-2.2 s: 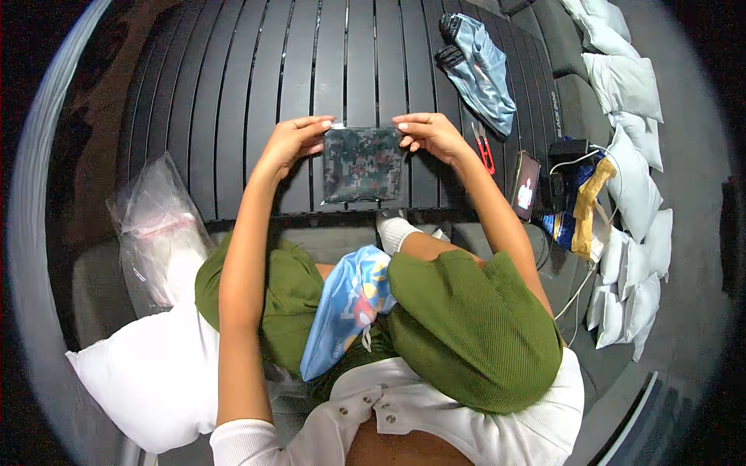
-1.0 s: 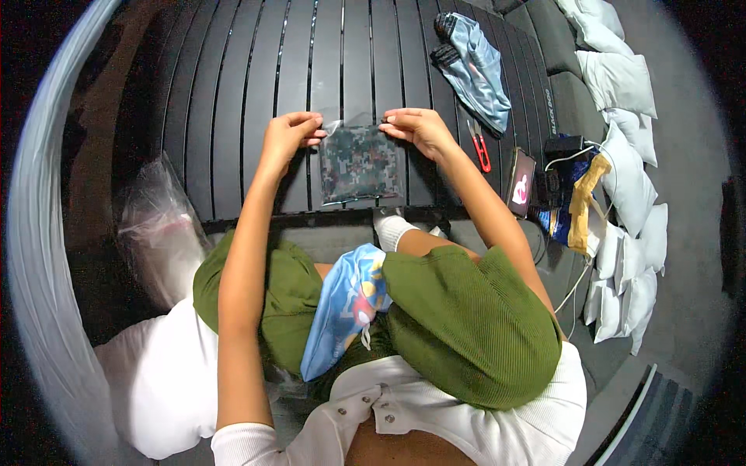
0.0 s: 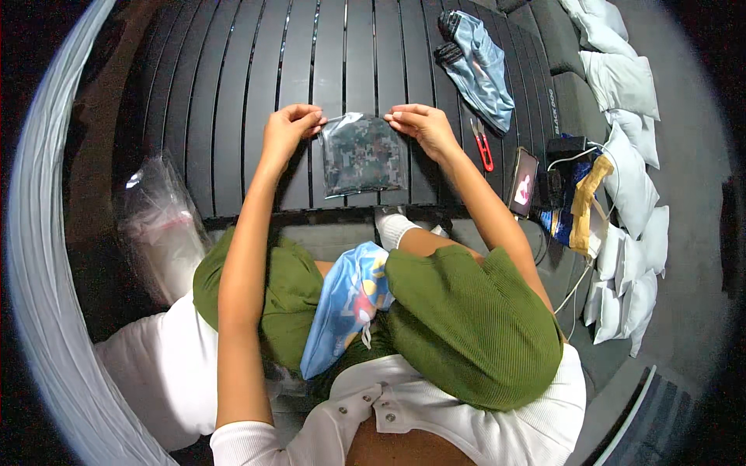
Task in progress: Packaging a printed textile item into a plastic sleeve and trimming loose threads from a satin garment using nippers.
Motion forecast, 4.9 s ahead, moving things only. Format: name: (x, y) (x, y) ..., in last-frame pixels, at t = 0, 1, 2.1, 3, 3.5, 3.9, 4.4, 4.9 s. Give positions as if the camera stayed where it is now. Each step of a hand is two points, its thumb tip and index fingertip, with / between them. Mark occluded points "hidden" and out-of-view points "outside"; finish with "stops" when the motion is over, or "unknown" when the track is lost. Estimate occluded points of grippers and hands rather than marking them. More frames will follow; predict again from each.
left hand: (318, 113)/(320, 112) (317, 113)/(321, 112) (314, 128)/(314, 123) (308, 148)/(318, 141) (304, 145)/(306, 138) (351, 156)/(346, 124) (349, 159)/(343, 122) (324, 144)/(312, 130)
right hand: (399, 113)/(393, 110) (402, 111)/(398, 111) (406, 127)/(403, 125) (405, 138)/(401, 134) (420, 141)/(406, 130) (372, 173)/(362, 138) (389, 173)/(387, 130) (402, 133)/(399, 116)

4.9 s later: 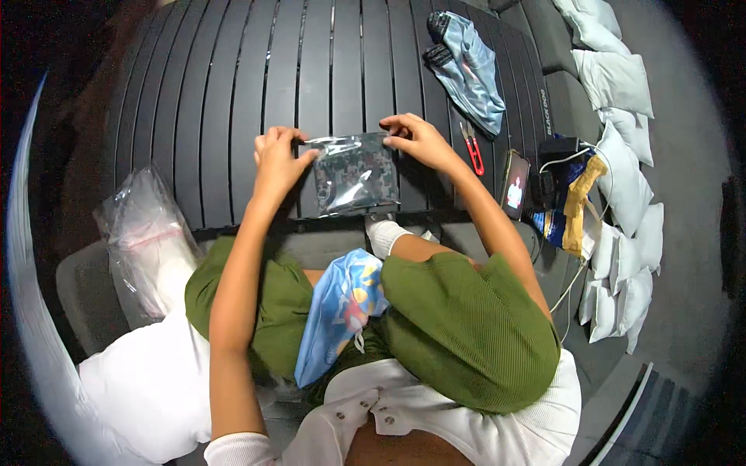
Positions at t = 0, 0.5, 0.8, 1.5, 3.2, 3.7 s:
camouflage textile in clear plastic sleeve: (354, 174) (354, 143) (338, 137) (335, 136) outside hidden
left hand: (312, 152)/(300, 138) (298, 158)/(302, 145) (306, 153)/(305, 138) (330, 136)/(326, 106) (286, 18)/(272, 1) outside
right hand: (391, 139)/(388, 121) (416, 145)/(417, 131) (400, 174)/(395, 158) (339, 148)/(339, 116) (608, 376)/(595, 393) unknown

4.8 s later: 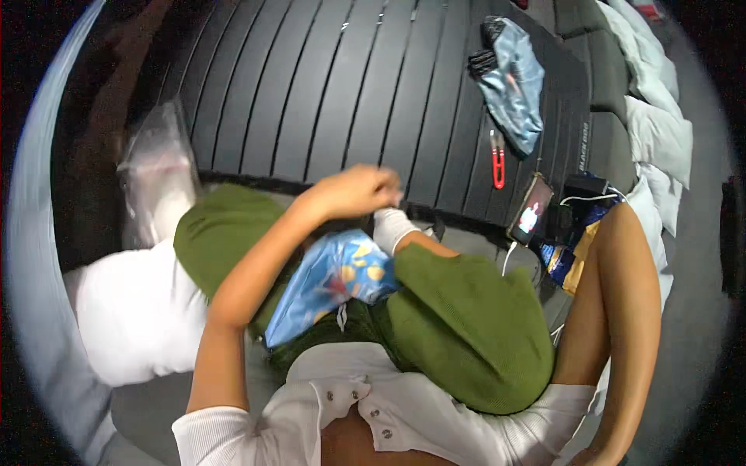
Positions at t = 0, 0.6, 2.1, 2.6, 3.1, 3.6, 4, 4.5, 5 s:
light blue satin garment with pink logo: (513, 84) (513, 84) (632, 57) (453, 46) (373, 149) (381, 152) (365, 151) (365, 142) (366, 142)
left hand: (397, 200)/(392, 192) (338, 283)/(336, 262) (365, 153)/(370, 139) (400, 212)/(395, 139) (243, 96)/(248, 116) (283, 164)/(267, 146) (236, 92)/(237, 100) (258, 87)/(257, 90) (269, 105)/(274, 81)

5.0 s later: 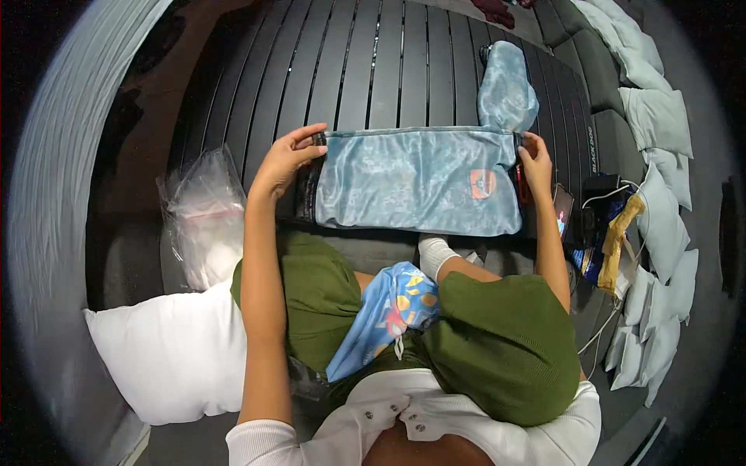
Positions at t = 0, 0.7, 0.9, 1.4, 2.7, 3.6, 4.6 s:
light blue satin garment with pink logo: (414, 179) (415, 183) (417, 182) (417, 179) (444, 185) (429, 183) (431, 182)
red thread nippers: (520, 177) (520, 183) (521, 186) (527, 181) (426, 164) stops
left hand: (326, 150)/(325, 129) (338, 155)/(338, 113) (339, 155)/(340, 110) (340, 154)/(340, 110) (397, 169)/(392, 139) (398, 171)/(400, 149) (396, 175)/(396, 161)
right hand: (520, 148)/(523, 133) (519, 164)/(531, 159) (518, 167)/(529, 163) (526, 161)/(533, 168) (405, 160)/(413, 155) (418, 157)/(420, 155) (414, 165)/(414, 164)

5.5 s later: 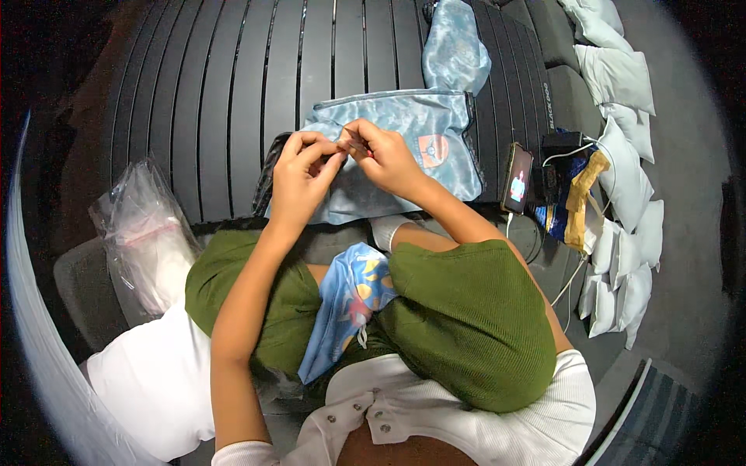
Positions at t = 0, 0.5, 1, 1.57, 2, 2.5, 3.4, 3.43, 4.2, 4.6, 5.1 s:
red thread nippers: (360, 144) (374, 138) (380, 141) (377, 134) (376, 136) (373, 139) (358, 159) (358, 159) (356, 161) (353, 160) (360, 150)
left hand: (339, 155)/(338, 147) (334, 149)/(332, 149) (333, 146)/(334, 148) (327, 142)/(331, 143) (322, 140)/(326, 140) (317, 135)/(322, 135) (328, 147)/(332, 146) (328, 148)/(333, 147) (330, 153)/(333, 151) (321, 146)/(326, 145) (307, 136)/(312, 138)
right hand: (348, 145)/(347, 138) (352, 140)/(360, 134) (357, 141)/(366, 135) (364, 142)/(376, 142) (365, 149)/(376, 142) (363, 154)/(373, 145) (346, 171)/(369, 163) (346, 171)/(369, 163) (344, 172)/(363, 163) (342, 175)/(366, 164) (344, 167)/(368, 151)

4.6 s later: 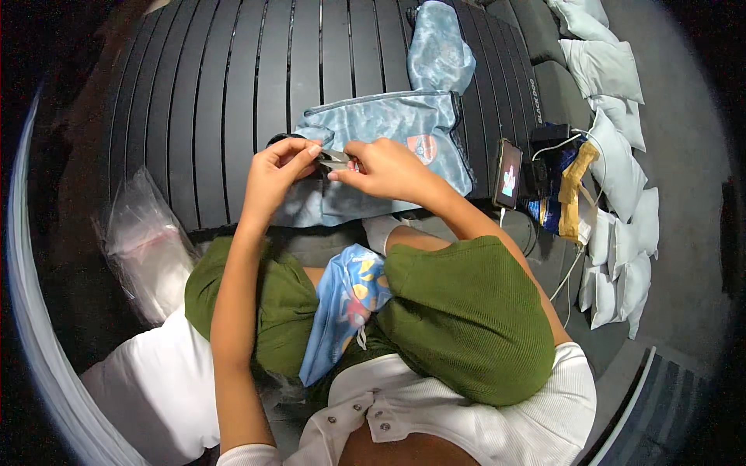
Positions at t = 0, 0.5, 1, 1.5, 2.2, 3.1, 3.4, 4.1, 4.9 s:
light blue satin garment with pink logo: (371, 157) (369, 158) (361, 160) (361, 159) (355, 159) (338, 159) (338, 159) (321, 139) (343, 125)
red thread nippers: (344, 162) (351, 153) (420, 124) (467, 108) (471, 117) (473, 116) (483, 104) (424, 76) (474, 102)
left hand: (313, 150)/(317, 149) (299, 141)/(303, 143) (271, 130)/(278, 134) (254, 128)/(260, 133) (240, 121)/(245, 126) (220, 125)/(217, 118) (225, 130)/(221, 115) (216, 144)/(216, 125) (232, 126)/(236, 130)
right hand: (334, 177)/(357, 165) (335, 170)/(358, 153) (406, 104)/(405, 104) (452, 103)/(456, 112) (457, 105)/(467, 110) (457, 105)/(466, 108) (477, 92)/(476, 87) (415, 73)/(410, 51) (468, 74)/(469, 78)

